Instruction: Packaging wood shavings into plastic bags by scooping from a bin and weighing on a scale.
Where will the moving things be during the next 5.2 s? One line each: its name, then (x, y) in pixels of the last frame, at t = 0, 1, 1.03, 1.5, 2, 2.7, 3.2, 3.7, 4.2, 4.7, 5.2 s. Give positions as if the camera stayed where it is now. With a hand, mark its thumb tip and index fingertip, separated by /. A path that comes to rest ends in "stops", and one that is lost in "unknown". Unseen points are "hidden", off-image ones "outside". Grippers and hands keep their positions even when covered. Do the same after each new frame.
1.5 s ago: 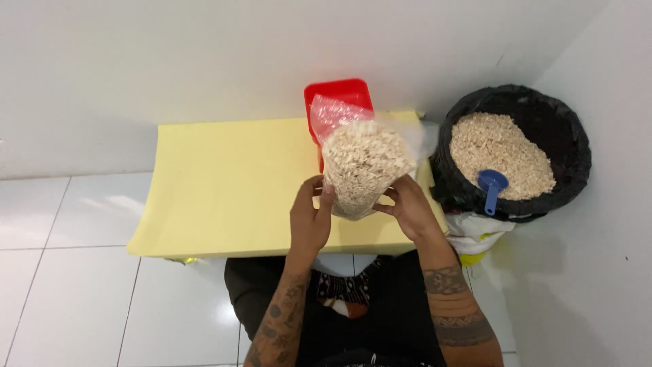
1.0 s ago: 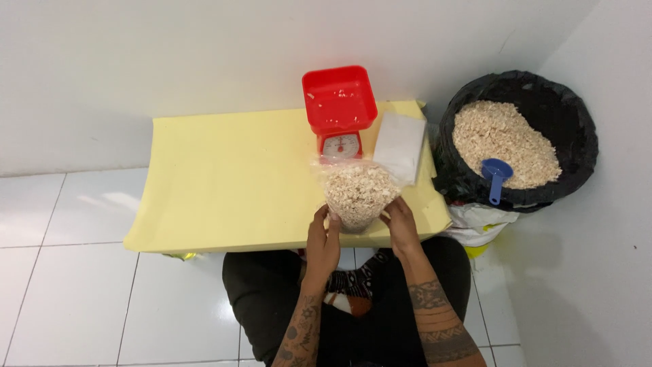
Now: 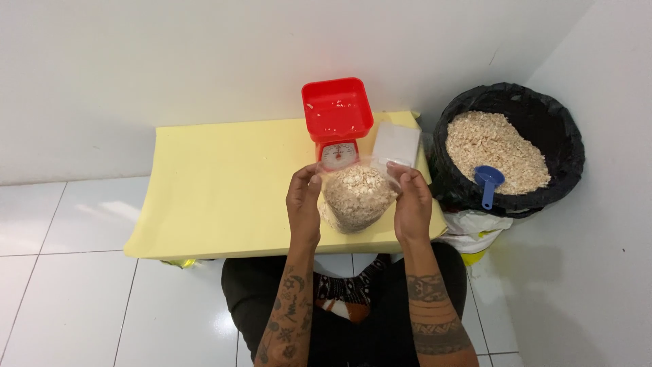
clear plastic bag of wood shavings: (358, 196) (364, 188) (363, 189) (344, 180) stops
blue plastic scoop: (489, 181) (489, 181) (489, 181) (489, 181) (489, 181) (489, 181) (489, 181) (489, 181) (488, 186) (469, 205) (477, 219)
black-lined bin of wood shavings: (506, 149) (506, 149) (506, 149) (506, 149) (506, 149) (506, 149) (506, 149) (506, 149) (502, 158) (501, 179) (508, 199)
left hand: (319, 176)/(319, 167) (333, 191)/(332, 173) (333, 192)/(330, 174) (308, 192)/(310, 172) (319, 190)/(319, 178) (317, 206)/(310, 197) (370, 250)/(372, 246) (426, 216)/(416, 208) (436, 190)/(413, 176) (429, 218)/(408, 191) (431, 238)/(413, 210)
right hand: (405, 174)/(394, 170) (406, 194)/(391, 180) (403, 193)/(390, 181) (383, 182)/(370, 166) (376, 193)/(364, 184) (388, 207)/(381, 186) (400, 231)/(391, 218) (454, 232)/(470, 231) (460, 216)/(464, 216) (475, 244)/(474, 234) (476, 245)/(477, 249)

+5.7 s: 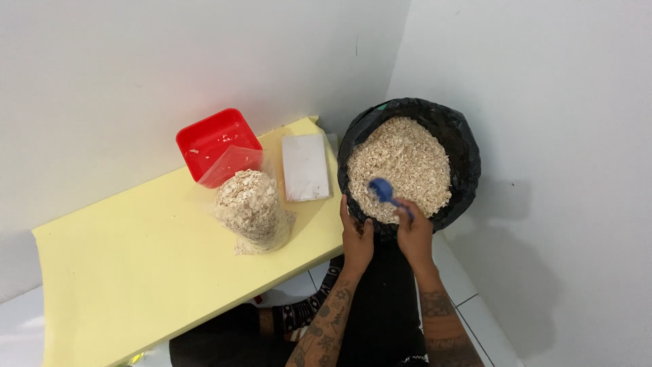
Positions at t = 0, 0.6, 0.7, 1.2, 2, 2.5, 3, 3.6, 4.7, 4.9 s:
clear plastic bag of wood shavings: (252, 206) (252, 206) (252, 206) (252, 206) (252, 206) (252, 206) (252, 206) (252, 206) (227, 208) (225, 210)
blue plastic scoop: (385, 194) (400, 164) (395, 173) (408, 183) (404, 186) (403, 182) (388, 193) (379, 142) (229, 186) (220, 192)
black-lined bin of wood shavings: (410, 167) (410, 170) (410, 170) (411, 172) (405, 163) (406, 161) (402, 151) (387, 138) stops
left hand: (365, 219)/(341, 196) (365, 222)/(340, 200) (365, 222)/(341, 200) (366, 225)/(342, 202) (363, 216)/(338, 193) (363, 214)/(339, 191) (370, 210)/(341, 187) (309, 226)/(292, 204) (246, 216)/(249, 205) (245, 218)/(247, 207)
right hand: (402, 208)/(395, 200) (407, 177)/(401, 170) (404, 183)/(398, 176) (433, 194)/(423, 186) (421, 205)/(404, 204) (416, 211)/(415, 196) (398, 220)/(401, 211) (395, 171)/(397, 162) (283, 194)/(272, 187) (277, 191)/(262, 187)

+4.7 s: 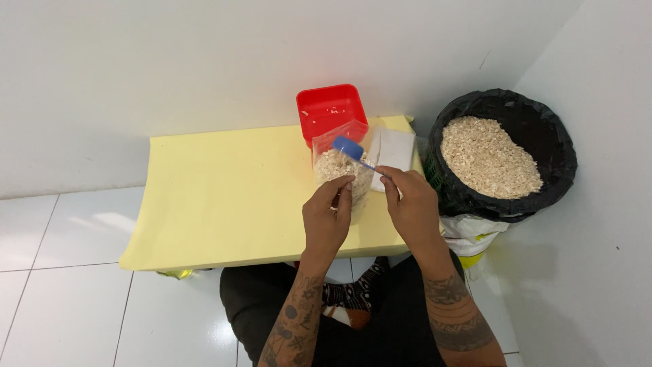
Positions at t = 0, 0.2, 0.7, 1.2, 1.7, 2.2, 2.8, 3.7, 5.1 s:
clear plastic bag of wood shavings: (341, 171) (339, 172) (349, 178) (349, 178) (349, 178) (349, 178) (350, 193) (350, 192) (345, 178)
blue plastic scoop: (351, 152) (347, 154) (370, 136) (483, 182) stops
left hand: (348, 185)/(354, 177) (346, 187)/(351, 179) (356, 194)/(332, 165) (367, 212)/(357, 195) (354, 214)/(344, 200) (310, 186)/(298, 159) (307, 178)/(310, 175) (325, 175)/(332, 177) (320, 180)/(333, 180)
right hand: (386, 177)/(378, 169) (386, 172)/(374, 164) (399, 174)/(400, 161) (485, 208)/(491, 199) (469, 231)/(499, 218) (365, 168)/(380, 147) (392, 159)/(384, 162) (377, 161)/(369, 178) (382, 169)/(369, 186)

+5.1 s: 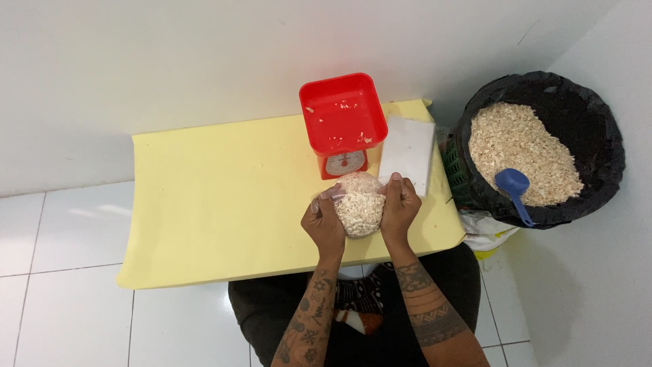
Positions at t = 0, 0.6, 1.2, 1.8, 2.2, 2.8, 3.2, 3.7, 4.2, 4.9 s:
clear plastic bag of wood shavings: (359, 206) (359, 216) (358, 229) (360, 226) (360, 216) (360, 214) (364, 214) (351, 198) (361, 111) (337, 102)
left hand: (325, 193)/(340, 192) (316, 184)/(336, 190) (329, 194)/(322, 178) (344, 207)/(305, 178) (362, 199)/(327, 179) (346, 219)/(305, 193) (363, 211)/(359, 208) (331, 216)/(318, 197) (296, 136)/(304, 92) (293, 99)/(301, 87)
right hand: (396, 176)/(380, 194) (397, 170)/(379, 181) (374, 192)/(376, 174) (391, 197)/(377, 172) (367, 197)/(373, 180) (410, 208)/(396, 182) (404, 211)/(392, 191) (376, 218)/(376, 204) (387, 145)/(386, 120) (356, 137)/(366, 121)

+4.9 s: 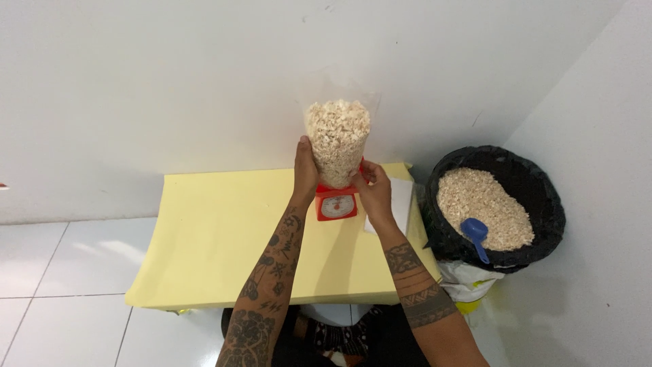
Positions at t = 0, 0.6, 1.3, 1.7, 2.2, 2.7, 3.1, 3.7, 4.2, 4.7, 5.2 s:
clear plastic bag of wood shavings: (337, 141) (338, 133) (338, 133) (338, 133) (338, 133) (338, 133) (338, 133) (348, 128) (346, 126) (355, 124) (348, 227)
left hand: (304, 136)/(312, 132) (307, 241)/(311, 263) (318, 243)/(319, 270) (316, 243)/(319, 271) (318, 244)/(319, 269) (316, 241)/(320, 258) (306, 165)/(301, 175) (323, 113)/(313, 134) (321, 108)/(320, 121) (313, 128)/(330, 123) (323, 227)/(322, 233)
right hand: (353, 176)/(362, 164) (370, 240)/(370, 258) (356, 250)/(361, 268) (355, 250)/(362, 268) (355, 249)/(361, 267) (371, 236)/(371, 252) (399, 168)/(398, 183) (369, 122)/(376, 135) (365, 119)/(378, 132) (386, 124)/(374, 132) (368, 216)/(367, 220)

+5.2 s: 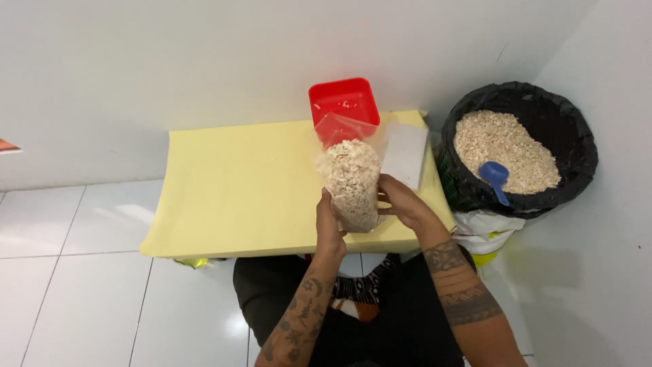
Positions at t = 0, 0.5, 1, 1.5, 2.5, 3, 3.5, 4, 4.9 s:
clear plastic bag of wood shavings: (350, 181) (364, 191) stops
blue plastic scoop: (495, 178) (495, 178) (495, 178) (495, 178) (513, 201) (528, 213) (507, 202) (508, 204) (497, 208)
black-lined bin of wood shavings: (517, 149) (517, 149) (517, 149) (517, 149) (517, 169) (521, 189) (524, 191) (526, 191) (523, 186)
left hand: (325, 182)/(325, 191) (341, 212)/(328, 214) (376, 256)/(366, 247) (457, 191)/(436, 182) (457, 198)/(432, 170) (450, 224)/(430, 193) stops
right hand: (371, 171)/(370, 176) (408, 177)/(391, 187) (417, 233)/(398, 234) (482, 232)/(519, 222) (517, 229)/(519, 227) (545, 228)/(538, 223) (508, 220)/(504, 210) (513, 231)/(524, 217) (485, 238)/(490, 234)

